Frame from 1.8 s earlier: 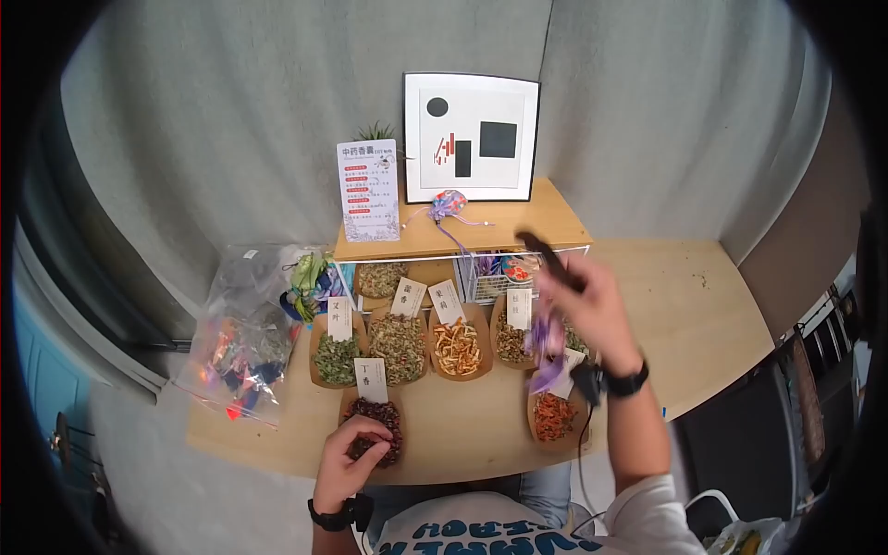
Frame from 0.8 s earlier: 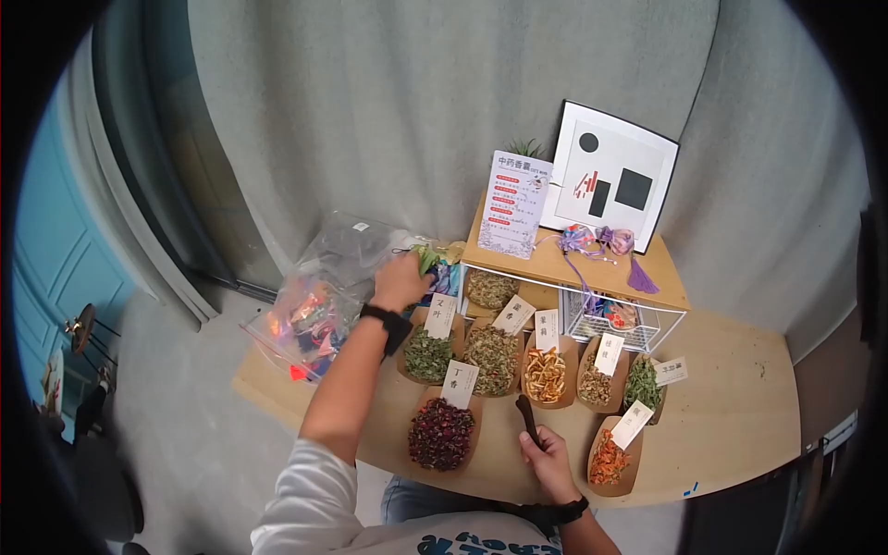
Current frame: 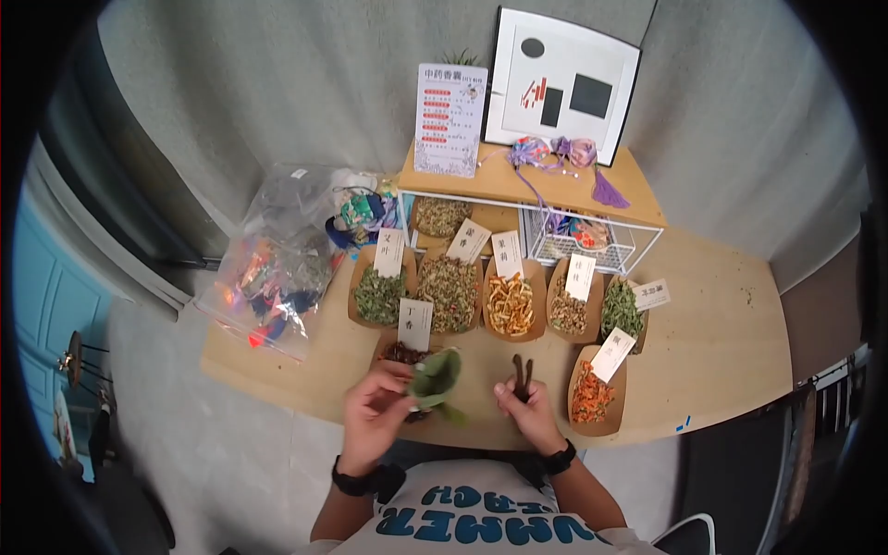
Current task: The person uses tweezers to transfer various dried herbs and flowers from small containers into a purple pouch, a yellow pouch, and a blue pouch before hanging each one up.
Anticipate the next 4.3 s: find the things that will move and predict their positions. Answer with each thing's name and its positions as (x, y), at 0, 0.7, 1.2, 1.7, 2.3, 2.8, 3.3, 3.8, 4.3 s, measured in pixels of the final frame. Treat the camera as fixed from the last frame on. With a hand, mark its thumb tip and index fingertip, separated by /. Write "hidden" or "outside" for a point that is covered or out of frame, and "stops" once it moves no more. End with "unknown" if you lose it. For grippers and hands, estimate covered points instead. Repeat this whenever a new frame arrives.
dark wooden tweezers: (522, 379) (540, 398) (581, 377) (528, 419) (541, 399) (523, 411) (551, 368) (438, 385) (434, 377)
green drawstring pouch: (434, 379) (508, 396) (546, 394) (501, 418) (477, 408) (490, 406) (439, 403) (339, 383) (357, 380)
left hand: (408, 396)/(393, 390) (482, 408)/(472, 406) (464, 407)/(445, 398) (518, 452)/(503, 360) (502, 415)/(493, 379) (507, 416)/(499, 382) (478, 418)/(460, 384) (358, 388)/(336, 363) (382, 395)/(361, 361)
right hand: (495, 386)/(505, 405) (517, 399)/(521, 408) (555, 389)/(566, 401) (511, 422)/(519, 421) (557, 417)/(557, 401) (529, 428)/(528, 407) (566, 389)/(566, 378) (450, 393)/(451, 382) (450, 388)/(450, 375)

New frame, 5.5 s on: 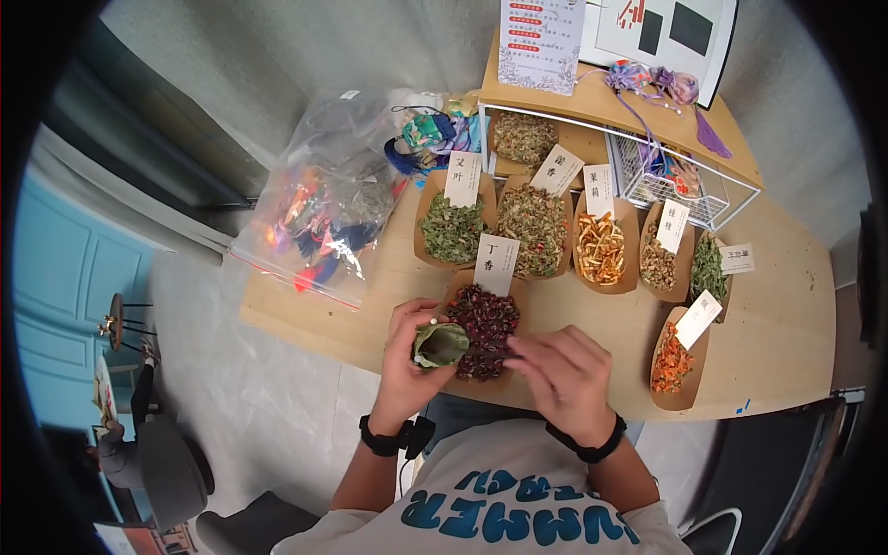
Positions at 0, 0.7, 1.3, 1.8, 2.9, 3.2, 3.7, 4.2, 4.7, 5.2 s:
dark wooden tweezers: (499, 347) (512, 327) (519, 322) (496, 336) (507, 328) (500, 325) (490, 344) (495, 329) (508, 322) (509, 313)
green drawstring pouch: (440, 345) (436, 340) (436, 340) (434, 341) (429, 342) (427, 342) (433, 341) (418, 340) (429, 342) (429, 342)
left hand: (454, 358)/(440, 315) (450, 353)/(434, 313) (450, 353)/(433, 312) (447, 354)/(430, 313) (442, 357)/(424, 315) (441, 357)/(422, 316) (445, 356)/(428, 314) (432, 351)/(414, 315) (443, 354)/(424, 315) (444, 356)/(426, 317)
right hand: (517, 361)/(518, 343) (537, 344)/(539, 331) (540, 335)/(542, 325) (524, 347)/(525, 330) (522, 341)/(525, 324) (524, 339)/(524, 328) (512, 353)/(512, 334) (520, 342)/(517, 329) (526, 334)/(528, 317) (536, 328)/(531, 313)

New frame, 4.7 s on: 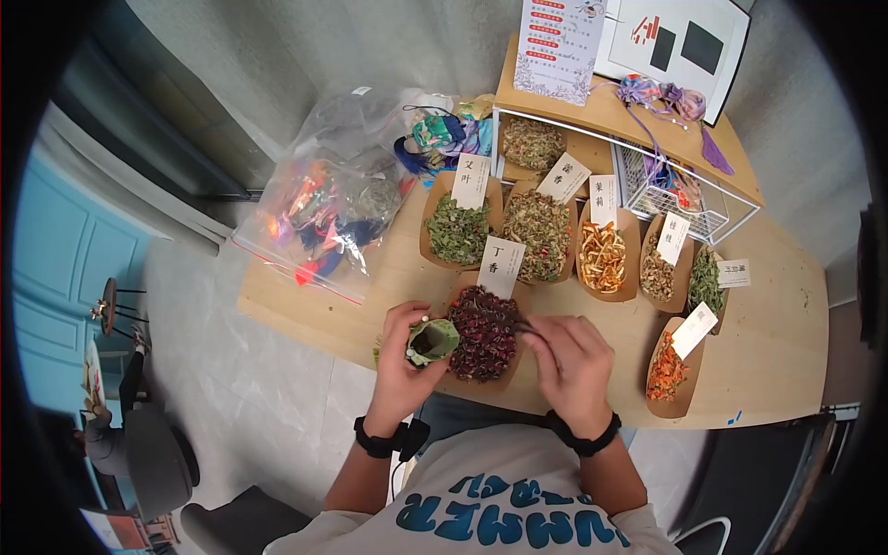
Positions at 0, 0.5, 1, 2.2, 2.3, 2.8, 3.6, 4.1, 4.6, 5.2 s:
dark wooden tweezers: (513, 323) (513, 315) (535, 318) (530, 319) (525, 318) (501, 346) (517, 343) (515, 341) (513, 336) (530, 336)
right hand: (530, 337)/(534, 319) (538, 332)/(535, 317) (554, 339)/(558, 322) (550, 337)/(551, 325) (549, 338)/(550, 326) (526, 358)/(528, 340) (544, 362)/(545, 348) (533, 353)/(536, 341) (541, 351)/(541, 338) (552, 349)/(553, 338)

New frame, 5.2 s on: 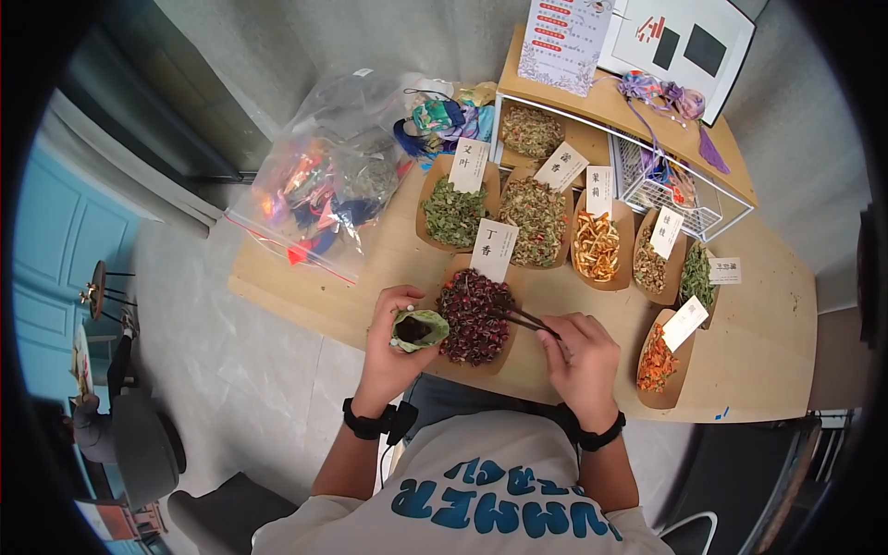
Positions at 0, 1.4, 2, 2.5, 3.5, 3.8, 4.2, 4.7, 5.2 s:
dark wooden tweezers: (524, 319) (493, 330) (480, 330) (486, 324) (471, 310) (474, 311) (473, 340) (517, 326) (502, 338)
green drawstring pouch: (418, 330) (402, 323) (416, 324) (409, 325) (389, 316) (402, 320) (425, 325) (366, 315) (416, 325)
left hand: (436, 341)/(418, 309) (418, 333)/(405, 297) (431, 337)/(409, 304) (422, 334)/(402, 308) (411, 325)/(389, 292) (421, 329)/(402, 298) (437, 335)/(424, 298) (406, 336)/(384, 275) (431, 333)/(424, 298)
right hand: (546, 334)/(548, 322) (518, 342)/(517, 327) (508, 343)/(507, 324) (516, 339)/(514, 326) (495, 325)/(493, 310) (505, 325)/(501, 310) (501, 352)/(498, 333) (536, 340)/(538, 328) (530, 353)/(533, 334)

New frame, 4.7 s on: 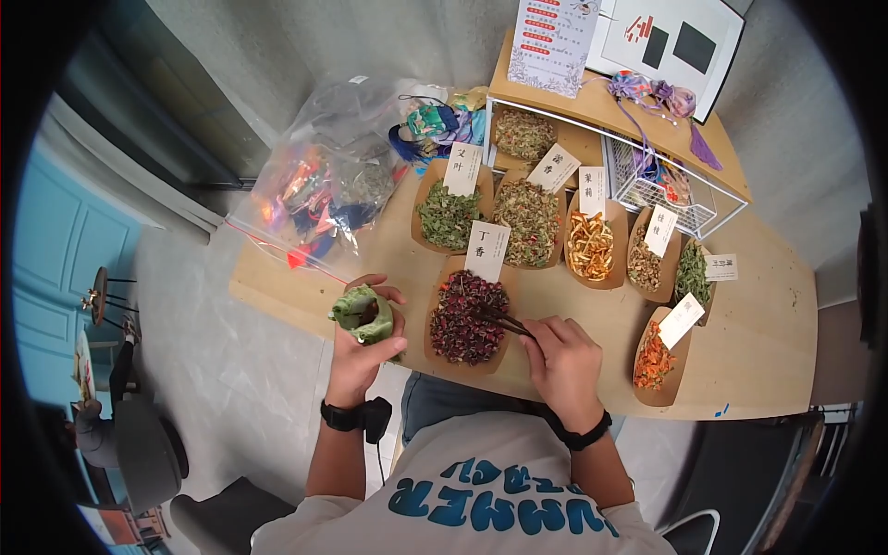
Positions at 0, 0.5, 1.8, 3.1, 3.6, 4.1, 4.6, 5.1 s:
dark wooden tweezers: (511, 325) (494, 336) (487, 330) (523, 316) (490, 317) (473, 342) (494, 323) (486, 341)
green drawstring pouch: (362, 315) (411, 325) (417, 325) (408, 326) (409, 326) (431, 329) (413, 324) (426, 328)
left hand: (401, 335)/(380, 276) (426, 333)/(419, 299) (436, 334)/(422, 307) (430, 338)/(416, 308) (427, 338)/(414, 309) (443, 341)/(431, 308) (428, 337)/(414, 306) (443, 340)/(429, 310)
right hand: (530, 339)/(531, 326) (522, 351)/(524, 331) (513, 345)/(514, 326) (534, 332)/(537, 316) (513, 335)/(510, 321) (504, 352)/(502, 332) (517, 339)/(519, 326) (517, 348)/(518, 333)

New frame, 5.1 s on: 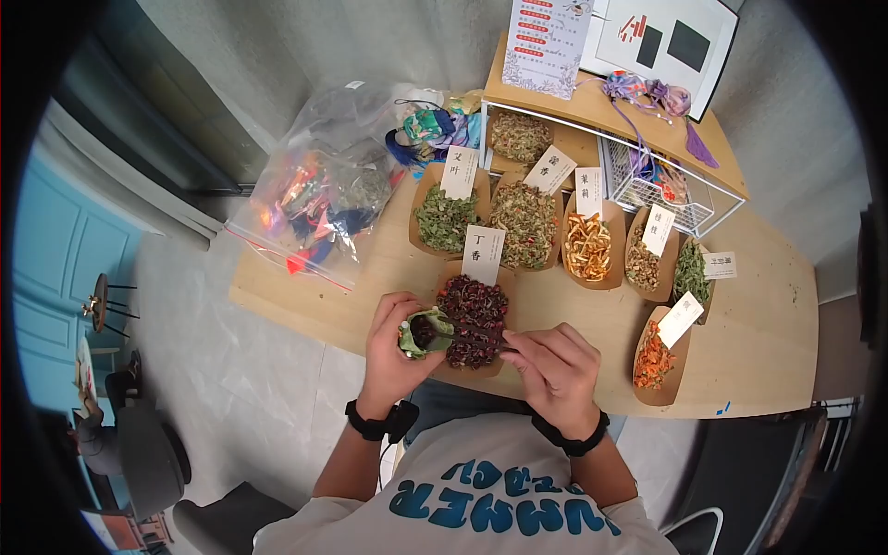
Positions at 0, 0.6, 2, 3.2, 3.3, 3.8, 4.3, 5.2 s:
dark wooden tweezers: (484, 343) (516, 345) (553, 340) (654, 387) (667, 376) (793, 162) (713, 111) (591, 338)
green drawstring pouch: (425, 332) (415, 328) (473, 355) (562, 343) (565, 348) (735, 233) (668, 108) (670, 107)
left hand: (442, 343)/(428, 313) (434, 335)/(421, 308) (466, 374)/(463, 327) (494, 329)/(488, 336) (494, 338)/(483, 341) (516, 363)/(518, 330) (435, 343)/(426, 316) (466, 107)/(451, 95)
right hand: (515, 350)/(516, 335) (538, 360)/(536, 348) (518, 376)/(542, 329) (644, 387)/(645, 348) (644, 382)/(646, 359) (769, 160)/(769, 149) (702, 127)/(698, 131) (585, 356)/(583, 350)

